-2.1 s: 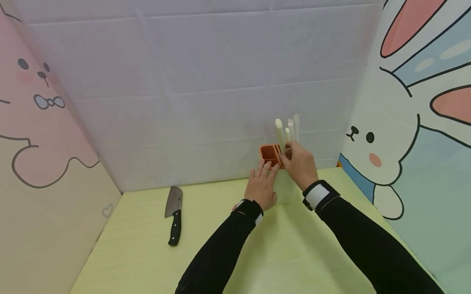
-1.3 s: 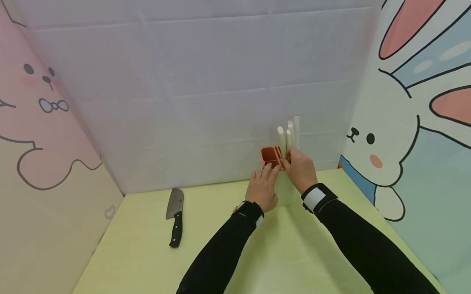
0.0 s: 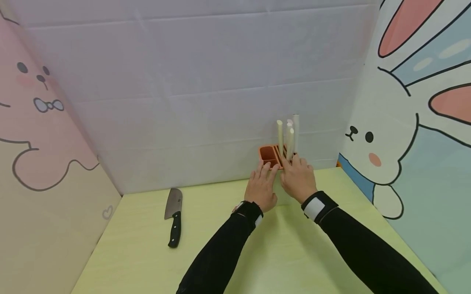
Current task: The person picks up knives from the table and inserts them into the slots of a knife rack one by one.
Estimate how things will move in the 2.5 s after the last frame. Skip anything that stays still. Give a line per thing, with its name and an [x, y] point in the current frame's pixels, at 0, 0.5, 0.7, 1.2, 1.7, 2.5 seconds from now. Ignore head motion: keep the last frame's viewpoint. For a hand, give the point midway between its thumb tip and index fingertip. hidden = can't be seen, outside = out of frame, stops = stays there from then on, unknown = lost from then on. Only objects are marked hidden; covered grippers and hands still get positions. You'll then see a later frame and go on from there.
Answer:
left hand: [274, 179] [274, 178] [274, 178] [274, 178] [275, 178] [264, 179]
right hand: [282, 163] [285, 169] [285, 170] [283, 140] [278, 135] [302, 135]

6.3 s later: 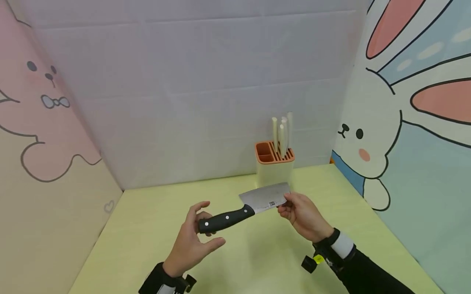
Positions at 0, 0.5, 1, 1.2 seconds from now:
black-handled cleaver: [247, 211] [235, 198] [237, 187] [234, 176]
left hand: [221, 224] [237, 200] [241, 186] [238, 177]
right hand: [281, 194] [271, 198] [271, 197] [276, 196]

